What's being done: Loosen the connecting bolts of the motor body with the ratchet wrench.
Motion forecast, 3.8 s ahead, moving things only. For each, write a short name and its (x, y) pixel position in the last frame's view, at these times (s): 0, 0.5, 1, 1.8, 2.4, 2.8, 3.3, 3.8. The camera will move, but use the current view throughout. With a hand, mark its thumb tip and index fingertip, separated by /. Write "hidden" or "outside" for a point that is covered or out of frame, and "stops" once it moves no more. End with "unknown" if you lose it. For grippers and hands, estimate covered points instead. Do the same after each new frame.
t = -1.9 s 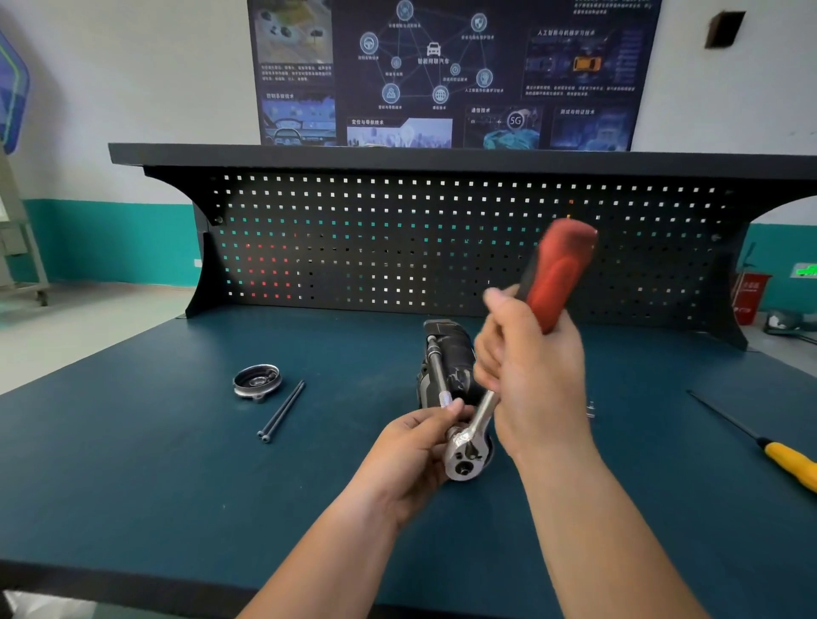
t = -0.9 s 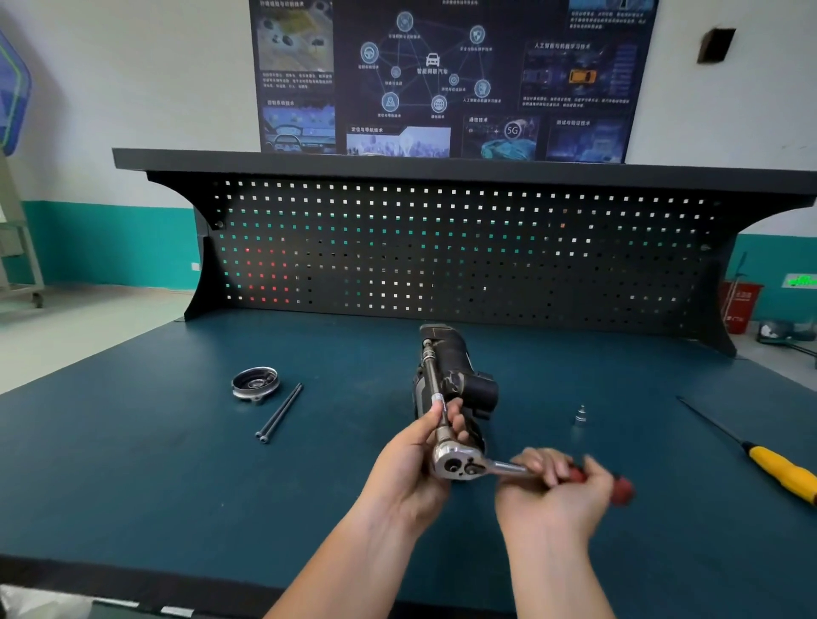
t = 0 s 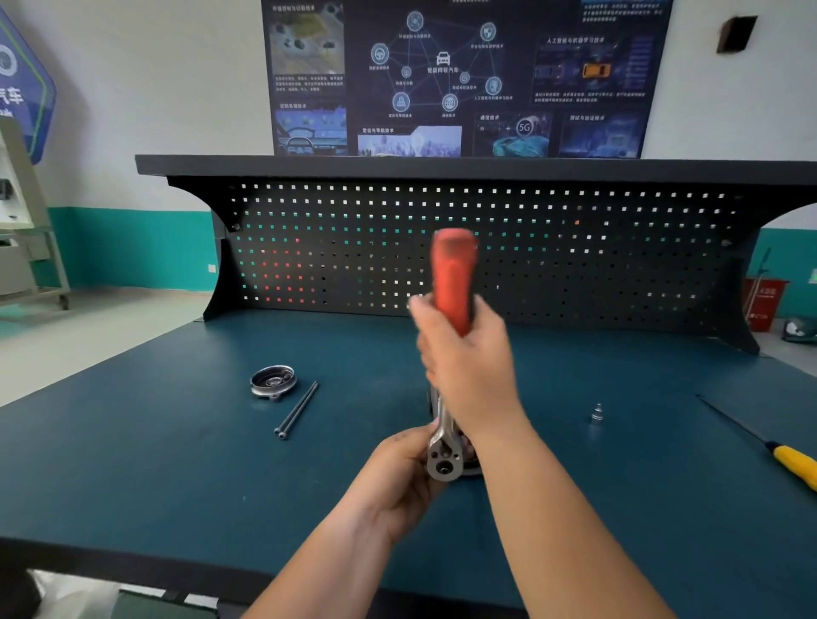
ratchet wrench with red handle and extension socket: (449, 351) (554, 445) (375, 353) (561, 443) (459, 334) (455, 322) (490, 304) (538, 310)
left hand: (456, 434)/(471, 438) (449, 428)/(470, 437) (458, 426)/(469, 427) (461, 413)/(480, 423) (474, 437)/(445, 392) (466, 442)/(467, 422) (487, 406)/(479, 390) (458, 358)/(473, 389)
right hand: (412, 300)/(424, 316) (582, 398)/(582, 421) (315, 324)/(344, 338) (589, 396)/(593, 418) (414, 277)/(429, 292) (411, 269)/(428, 286) (464, 260)/(470, 277) (529, 261)/(527, 278)

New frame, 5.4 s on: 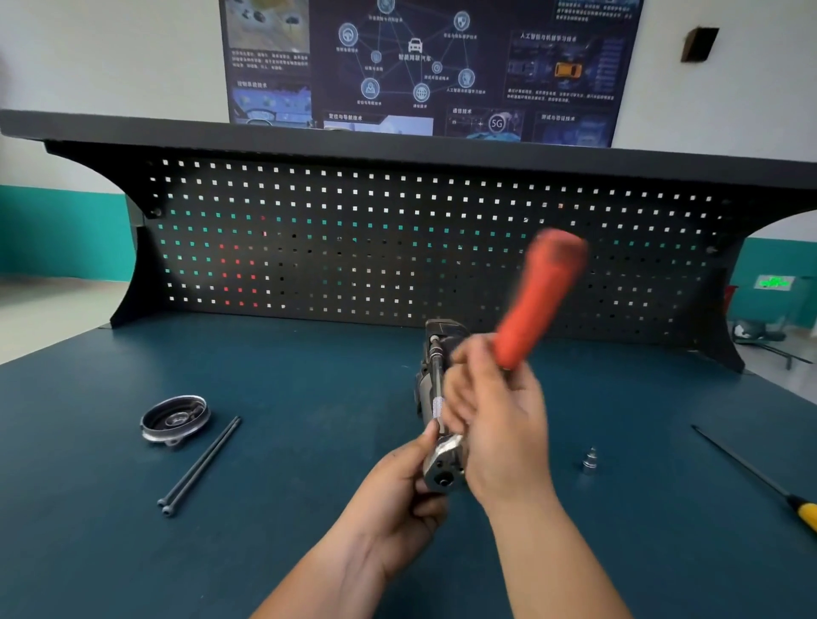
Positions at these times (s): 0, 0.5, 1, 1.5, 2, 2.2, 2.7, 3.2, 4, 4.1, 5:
ratchet wrench with red handle and extension socket: (502, 366) (519, 388) (482, 392) (537, 401) (386, 430) (456, 391) (547, 391) (407, 420) (552, 397) (501, 392) (582, 417)
left hand: (441, 434)/(449, 443) (458, 436)/(466, 456) (451, 438)/(460, 453) (461, 444)/(455, 471) (436, 437)/(448, 461) (456, 450)/(445, 467) (461, 438)/(453, 464) (457, 440)/(462, 456) (464, 438)/(453, 461) (468, 452)/(446, 463) (459, 439)/(453, 478)
right hand: (463, 337)/(458, 365) (488, 360)/(474, 374) (449, 364)/(435, 383) (525, 388)/(507, 373) (374, 443)/(385, 464) (428, 399)/(417, 420) (540, 390)/(494, 402) (388, 424)/(367, 407) (532, 390)/(499, 407) (477, 386)/(449, 409) (554, 396)/(536, 421)

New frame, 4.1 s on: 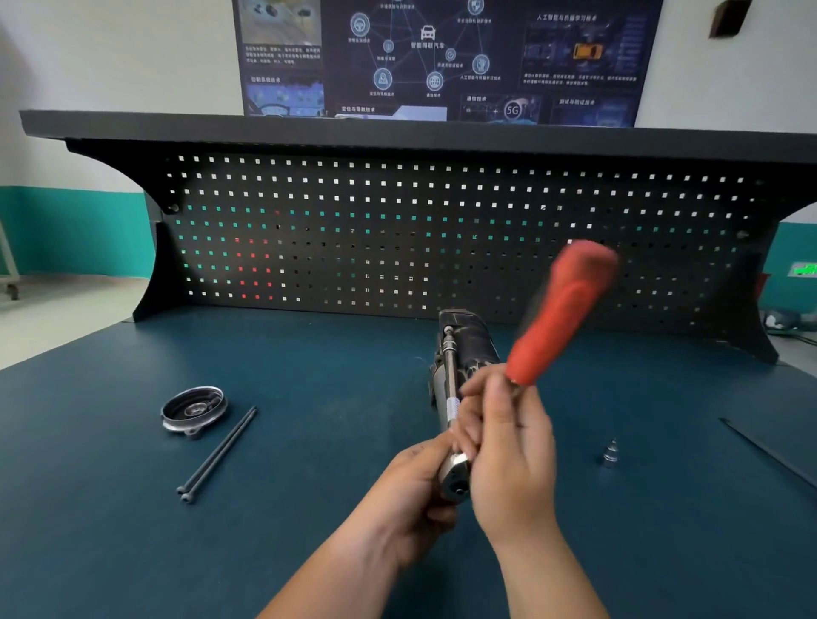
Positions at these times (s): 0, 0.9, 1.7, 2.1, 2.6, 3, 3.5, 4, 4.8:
ratchet wrench with red handle and extension socket: (516, 382) (602, 408) (561, 398) (577, 388) (566, 402) (572, 400) (573, 398) (630, 415) (440, 369)
left hand: (482, 443)/(459, 454) (472, 430)/(466, 470) (468, 422)/(472, 448) (470, 430)/(481, 465) (470, 423)/(472, 453) (466, 417)/(489, 459) (467, 413)/(491, 456) (491, 412)/(504, 424) (441, 390)/(454, 405)
right hand: (491, 375)/(462, 398) (573, 386)/(553, 412) (536, 375)/(507, 405) (550, 374)/(542, 402) (531, 393)/(516, 428) (540, 390)/(523, 424) (541, 392)/(530, 422) (605, 393)/(588, 413) (418, 359)/(401, 387)

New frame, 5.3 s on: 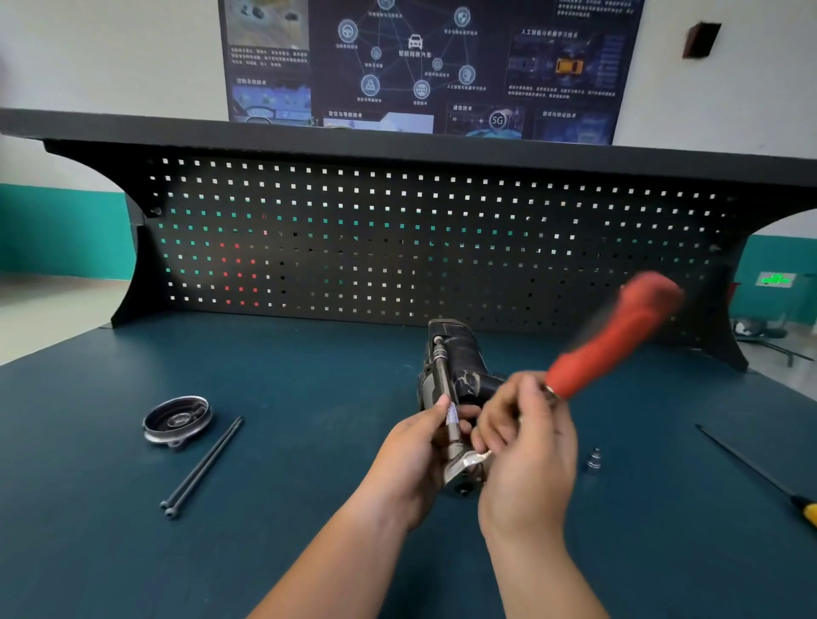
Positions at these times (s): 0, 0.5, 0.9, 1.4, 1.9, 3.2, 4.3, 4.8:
ratchet wrench with red handle and extension socket: (550, 388) (511, 389) (597, 471) (600, 428) (616, 406) (560, 373) (597, 436) (428, 368)
left hand: (448, 399)/(474, 428) (441, 391)/(460, 416) (449, 399)/(493, 420) (449, 393)/(487, 419) (456, 393)/(495, 411) (480, 415)/(511, 437) (468, 416)/(486, 452) unknown
right hand: (519, 374)/(509, 412) (480, 369)/(463, 404) (578, 439)/(562, 466) (583, 405)/(564, 431) (595, 384)/(579, 406) (582, 333)/(559, 321) (640, 401)/(617, 399) (380, 341)/(387, 343)

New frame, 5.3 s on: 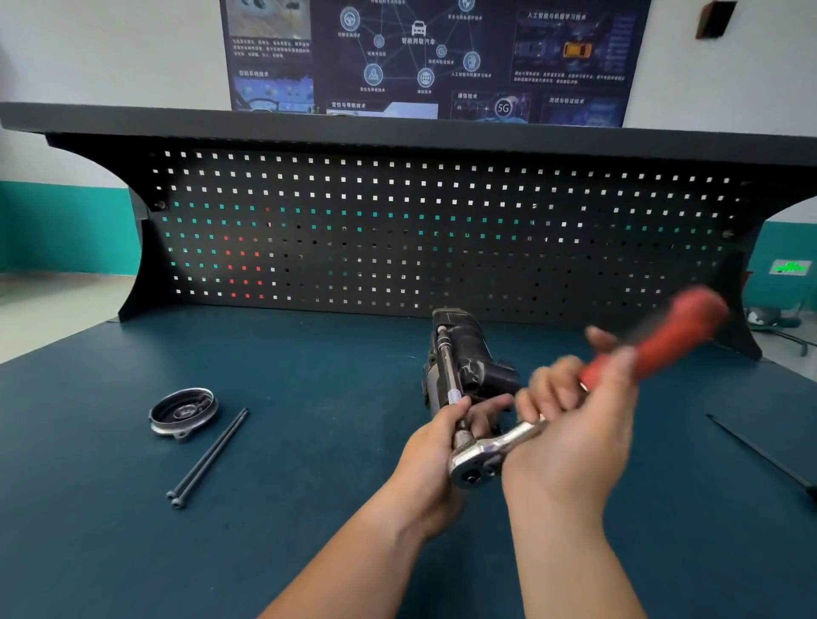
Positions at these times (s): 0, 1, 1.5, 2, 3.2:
ratchet wrench with red handle and extension socket: (581, 385) (543, 348) (428, 382) (572, 364) (615, 359)
right hand: (617, 339)/(588, 333) (542, 299)/(522, 297) (375, 337)/(391, 333) (588, 326)/(564, 326) (663, 314)/(622, 324)

